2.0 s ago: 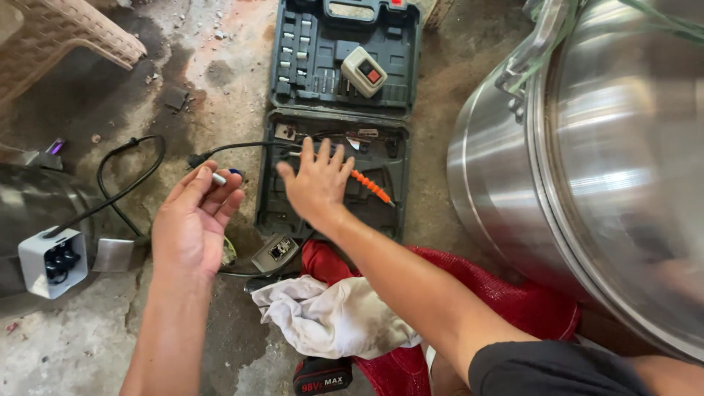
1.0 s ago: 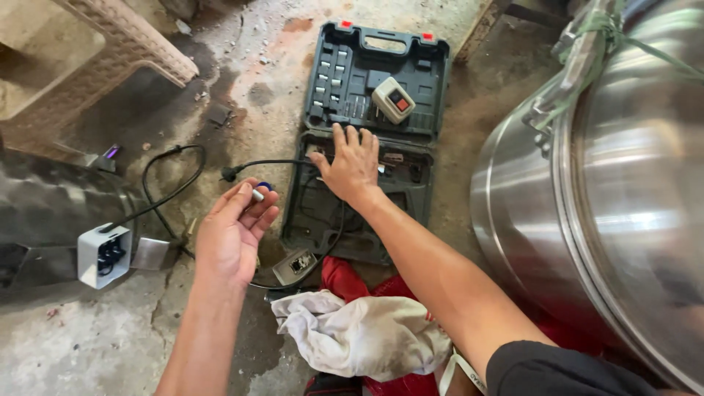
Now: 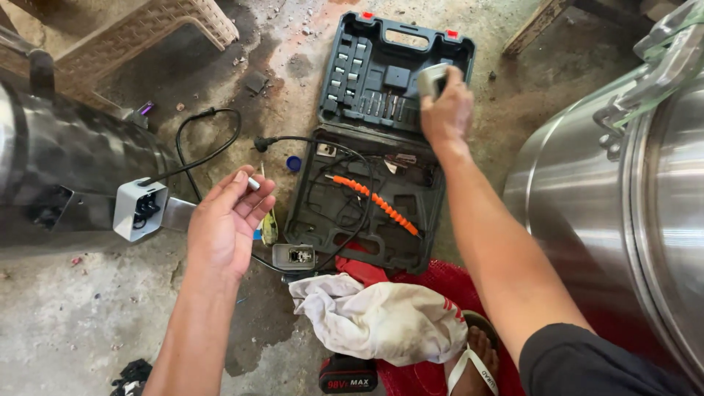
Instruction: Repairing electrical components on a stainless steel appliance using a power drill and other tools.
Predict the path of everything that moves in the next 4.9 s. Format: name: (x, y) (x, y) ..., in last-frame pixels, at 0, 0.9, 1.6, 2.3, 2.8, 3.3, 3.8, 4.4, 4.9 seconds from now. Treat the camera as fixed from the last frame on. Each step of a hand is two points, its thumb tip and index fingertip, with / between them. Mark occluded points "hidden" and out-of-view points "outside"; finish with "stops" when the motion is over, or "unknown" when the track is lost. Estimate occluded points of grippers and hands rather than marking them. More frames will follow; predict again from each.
small silver socket bit: (253, 184) (264, 183) (261, 184) (260, 186) (265, 183) (273, 183) (267, 185) stops
left hand: (239, 178)/(247, 169) (248, 181)/(259, 171) (246, 182)/(257, 172) (245, 183)/(255, 173) (249, 182)/(260, 170) (261, 191)/(271, 172) (252, 185)/(266, 178) stops
right hand: (428, 95)/(442, 71) (426, 78)/(418, 78) (395, 111)/(393, 96) (396, 106)/(388, 95) (393, 111)/(392, 102) (397, 115)/(394, 108) (395, 106)/(391, 105) (395, 114)/(387, 106) (404, 110)/(400, 102)

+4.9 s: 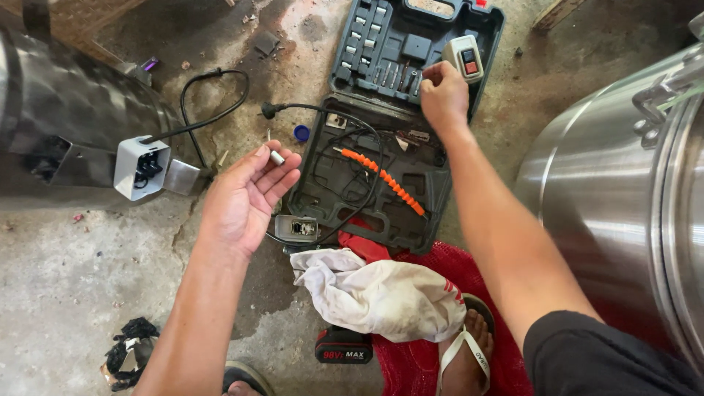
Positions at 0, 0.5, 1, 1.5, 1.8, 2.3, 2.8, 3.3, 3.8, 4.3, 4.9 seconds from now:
orange flexible drill shaft: (384, 175) (384, 175) (384, 175) (356, 176) (343, 177) (342, 183) (374, 152) (407, 172) stops
black power cord with plug: (308, 107) (285, 124) (312, 139) stops
thin black cable: (348, 178) (348, 178) (348, 178) (348, 178) (348, 178) (348, 178) (348, 178) (342, 176) (377, 133) (410, 122) (354, 153)
right hand: (427, 85)/(423, 75) (324, 176)/(338, 141) (329, 171)/(355, 140) (330, 166)/(353, 132) (324, 178)/(348, 144) (324, 194)/(346, 162) (380, 153)/(388, 153) (358, 168)/(349, 161) (380, 110)/(374, 108) (396, 113)/(393, 88) (338, 178)/(329, 169)

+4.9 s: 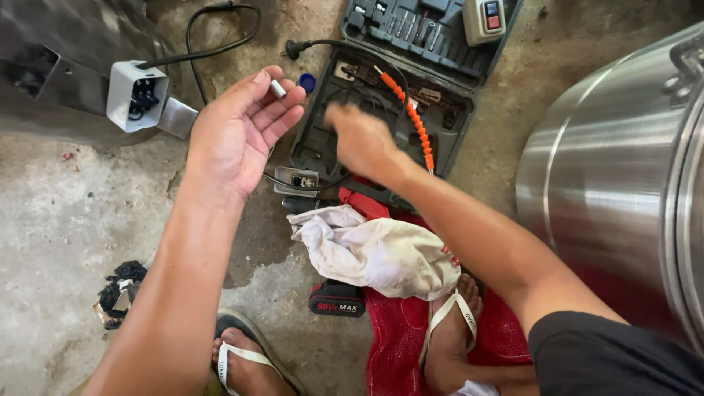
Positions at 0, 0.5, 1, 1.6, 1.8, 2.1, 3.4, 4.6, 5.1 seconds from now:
small silver socket bit: (277, 88) (280, 85) (278, 84) (270, 80) (274, 77) (270, 75) (178, 101) hidden (177, 64)
left hand: (257, 80)/(273, 74) (262, 79)/(278, 73) (259, 74)/(275, 69) (252, 69)/(267, 63) (256, 68)/(270, 62) (252, 65)/(266, 59) (150, 96)/(180, 87) unknown
right hand: (342, 131)/(333, 121) (315, 142)/(315, 119) (369, 97)/(364, 67) (371, 64)/(388, 36) (365, 60)/(383, 31) (356, 62)/(365, 22) (318, 200)/(293, 165) unknown

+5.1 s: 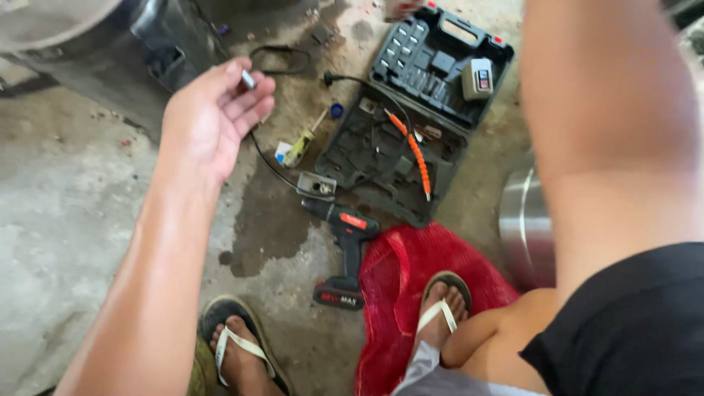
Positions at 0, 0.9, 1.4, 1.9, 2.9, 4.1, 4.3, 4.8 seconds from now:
small silver socket bit: (248, 79) (257, 98) (212, 108) (220, 109) (227, 111) (245, 116) (249, 116) (262, 114)
left hand: (228, 70)/(243, 66) (244, 88)/(252, 86) (196, 101)/(208, 97) (204, 102)/(217, 99) (217, 108)/(219, 100) (233, 109)/(242, 110) (238, 112)/(242, 109) (256, 110)/(258, 108)

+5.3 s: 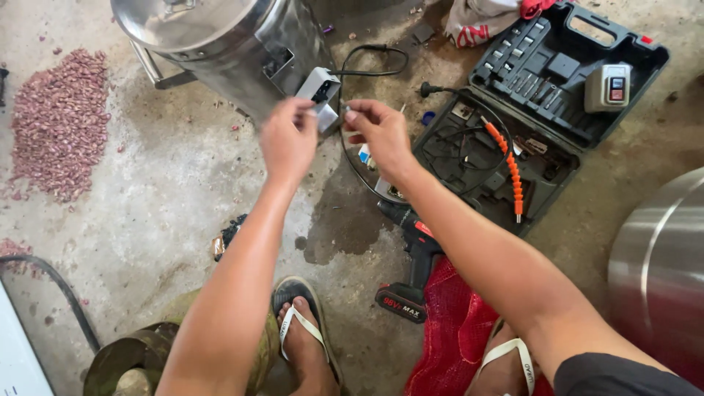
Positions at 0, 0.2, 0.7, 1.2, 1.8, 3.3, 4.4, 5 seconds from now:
small silver socket bit: (348, 110) (351, 98) (344, 99) (304, 84) hidden hidden hidden hidden
white wired switch box: (319, 88) (319, 88) (295, 88) (293, 85) (283, 85) (301, 74) (302, 81) (305, 87)
left hand: (311, 114)/(308, 105) (276, 102)/(287, 110) (286, 100)/(297, 96) (286, 102)/(300, 96) (284, 110)/(291, 104) (298, 82)/(299, 61) stops
right hand: (348, 115)/(349, 105) (354, 109)/(355, 100) (345, 108)/(350, 102) (307, 90)/(310, 86) (303, 80)/(299, 72) (400, 139)/(399, 136) (409, 164)/(407, 161) (379, 218)/(385, 174)

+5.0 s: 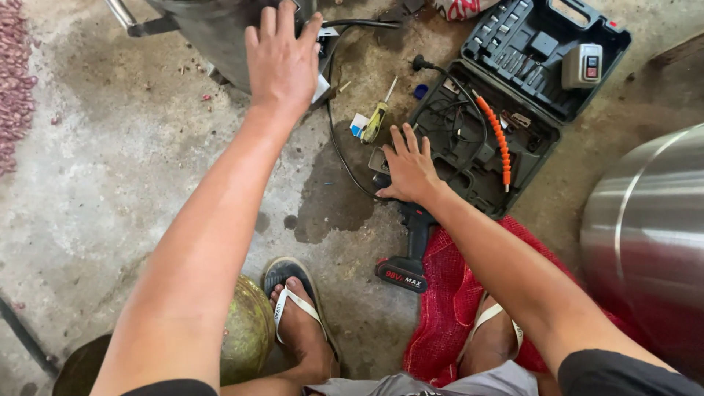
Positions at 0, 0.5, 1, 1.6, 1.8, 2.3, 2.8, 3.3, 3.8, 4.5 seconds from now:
orange flexible drill shaft: (502, 137) (502, 137) (502, 137) (502, 137) (502, 137) (502, 137) (502, 137) (502, 137) (498, 114) (492, 116)
grey open switch housing: (380, 162) (376, 163) (365, 164) (344, 110) (350, 103) (347, 65) (364, 106) (347, 137) (312, 142) (337, 141)
white wired switch box: (326, 46) (315, 52) (315, 52) (315, 52) (315, 52) (328, 33) (313, 56) stops
left hand: (314, 46)/(315, 15) (276, 95)/(277, 89) (363, 154)/(364, 155) (327, 98)/(329, 102) (316, 91)/(317, 99) (306, 46)/(317, 18) (336, 97)/(337, 111) (341, 157)/(325, 130) (302, 164)/(291, 138) (325, 152)/(322, 138)
right hand: (381, 193)/(388, 148) (371, 171)/(391, 148) (368, 165)/(380, 143) (351, 129)/(369, 99) (358, 116)/(373, 95) (349, 63)/(356, 52) (369, 96)/(372, 94) (458, 92)/(456, 91) (518, 130)/(519, 117) (491, 125)/(497, 121)

